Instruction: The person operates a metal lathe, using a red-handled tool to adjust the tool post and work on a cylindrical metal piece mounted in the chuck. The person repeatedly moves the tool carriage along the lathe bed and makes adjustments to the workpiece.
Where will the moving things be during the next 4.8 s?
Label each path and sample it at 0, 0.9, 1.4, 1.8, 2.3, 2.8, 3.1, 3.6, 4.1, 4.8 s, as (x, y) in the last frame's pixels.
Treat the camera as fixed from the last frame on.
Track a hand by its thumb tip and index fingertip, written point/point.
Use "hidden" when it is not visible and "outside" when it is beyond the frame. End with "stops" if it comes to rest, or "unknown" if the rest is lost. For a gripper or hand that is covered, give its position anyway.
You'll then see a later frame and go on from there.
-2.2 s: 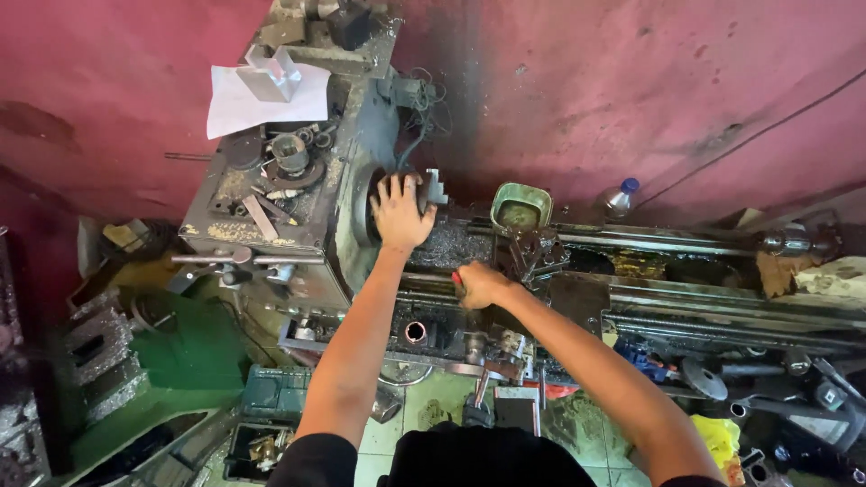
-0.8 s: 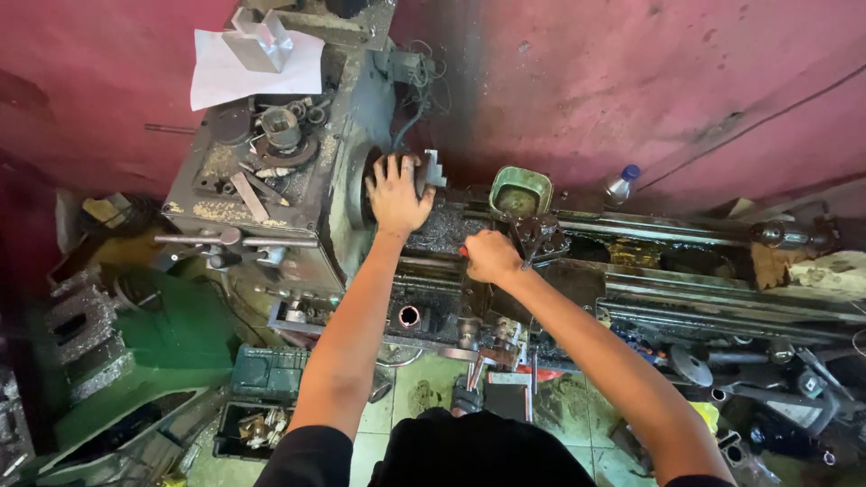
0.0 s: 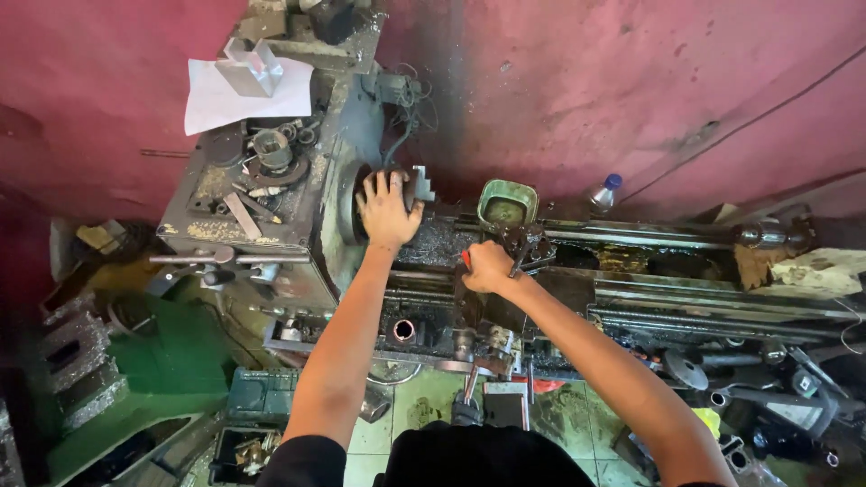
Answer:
red-handled paintbrush: (465, 262) (464, 283) (454, 284) (455, 271) (459, 277) (458, 291) (457, 297) (453, 300) (455, 303) (459, 283)
right hand: (468, 279)/(475, 272) (466, 295)/(471, 285) (459, 292)/(460, 287) (456, 289)/(462, 281) (455, 298)/(458, 294) (459, 309)/(463, 302) (462, 313)/(467, 309) (459, 315)/(463, 312) (457, 318)/(460, 315) (457, 299)/(462, 293)

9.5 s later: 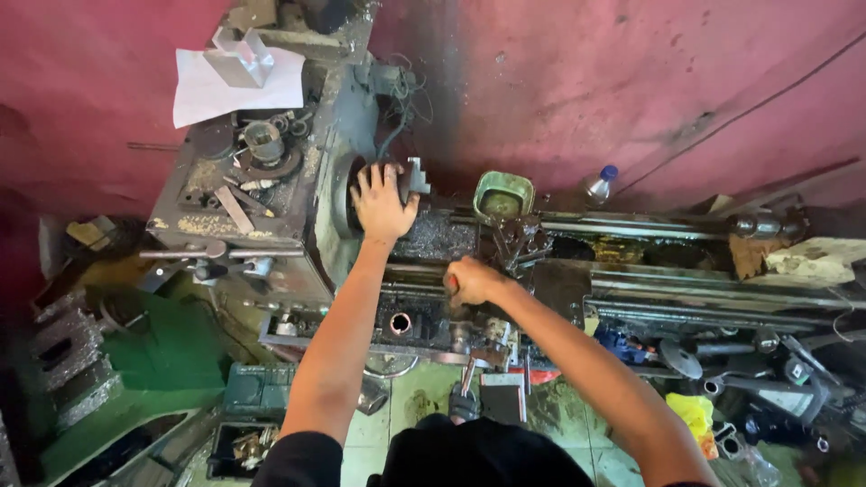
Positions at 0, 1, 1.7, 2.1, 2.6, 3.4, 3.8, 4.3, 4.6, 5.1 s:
red-handled paintbrush: (452, 287) (448, 285) (434, 265) (438, 253) (428, 251) (412, 259) (410, 262) (407, 267) (401, 268) (416, 291)
left hand: (414, 200)/(390, 171) (413, 199)/(390, 172) (413, 200)/(392, 173) (413, 200)/(393, 175) (413, 200)/(395, 177) (414, 201)/(393, 175) (414, 201)/(397, 178) (410, 215)/(394, 176) (397, 239)/(389, 178) (385, 241)/(391, 178)
right hand: (453, 307)/(456, 296) (452, 294)/(455, 293) (428, 275)/(434, 270) (435, 261)/(441, 258) (430, 267)/(435, 256) (402, 269)/(411, 265) (401, 271)/(408, 269) (398, 267)/(409, 268) (382, 267)/(387, 262) (404, 283)/(405, 280)

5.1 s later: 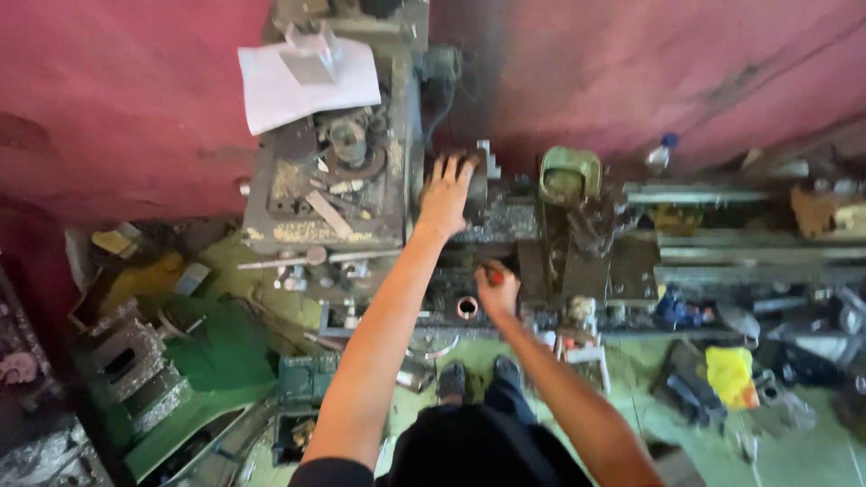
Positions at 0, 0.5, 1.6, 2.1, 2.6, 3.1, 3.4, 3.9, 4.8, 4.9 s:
red-handled paintbrush: (492, 275) (503, 291) (495, 286) (488, 284) (499, 287) (516, 305) (528, 302) (551, 277) (664, 143) (657, 144)
dark oil bottle with red neck ring: (464, 307) (464, 307) (464, 307) (464, 307) (464, 307) (466, 310) (467, 311) (474, 303) (560, 114) (555, 121)
left hand: (466, 228)/(472, 162) (467, 221)/(474, 160) (463, 224)/(472, 163) (461, 223)/(466, 165) (462, 223)/(470, 158) (466, 336)/(453, 292) (455, 328)/(456, 287) (484, 322)/(455, 281) (579, 132)/(582, 83) (572, 136)/(583, 92)
right hand: (479, 268)/(479, 264) (500, 286)/(502, 280) (492, 282)/(493, 289) (485, 280)/(486, 285) (491, 279)/(498, 274) (511, 297)/(514, 292) (522, 294)/(525, 288) (548, 277)/(548, 267) (642, 141)/(650, 132) (636, 144)/(638, 139)

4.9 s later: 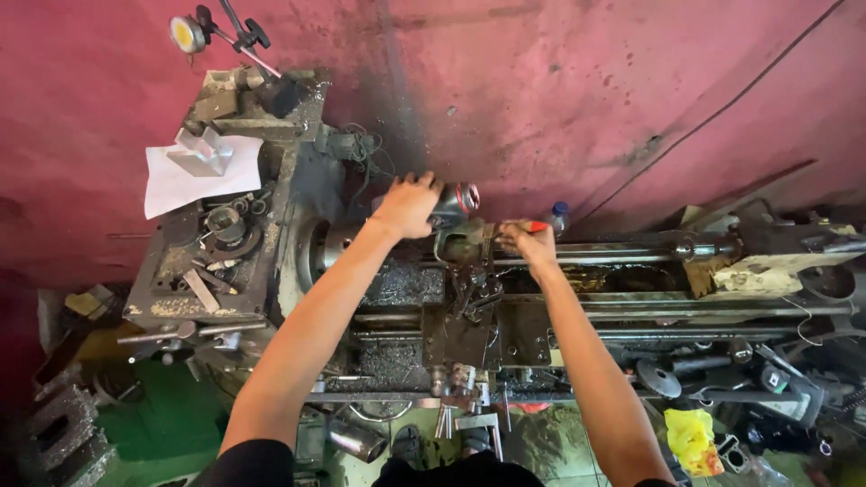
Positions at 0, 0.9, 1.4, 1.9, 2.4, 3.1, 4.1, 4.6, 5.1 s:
red-handled paintbrush: (518, 227) (511, 234) (507, 237) stops
dark oil bottle with red neck ring: (441, 206) (424, 221) (424, 222) (424, 220) (426, 219) (427, 219) (429, 219) (426, 219) (420, 222)
left hand: (431, 224)/(438, 187) (428, 235)/(449, 217) (431, 230)/(449, 218) (443, 226)/(452, 222) (448, 225)/(455, 221) stops
right hand: (498, 228)/(503, 222) (493, 236)/(494, 231) (491, 237)/(491, 232) stops

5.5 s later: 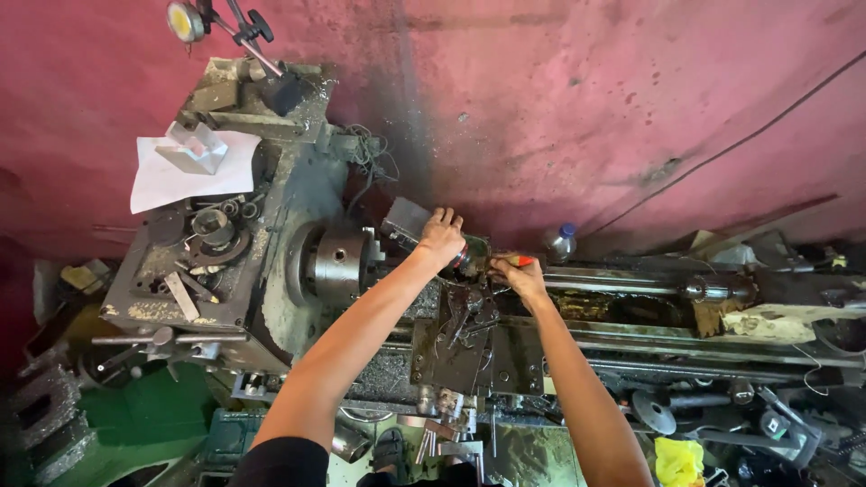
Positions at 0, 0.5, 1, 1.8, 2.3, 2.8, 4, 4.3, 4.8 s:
dark oil bottle with red neck ring: (422, 231) (422, 234) (419, 234) (411, 230) (360, 362) (374, 381) (374, 384) (376, 386) (370, 370)
left hand: (456, 238)/(455, 235) (452, 240)/(454, 236) (430, 261)/(448, 217) (414, 261)/(405, 201) (379, 381)/(340, 346) (386, 399)/(355, 366) (388, 396)/(359, 363) (389, 411)/(362, 369) (383, 372)/(375, 354)
right hand: (487, 260)/(490, 255) (484, 261)/(488, 258) (484, 258)/(489, 252) (486, 265)/(489, 255) (494, 257)/(495, 253) (496, 258)/(499, 253) (497, 261)/(499, 258) (497, 261)/(499, 257) (508, 256)/(509, 252)

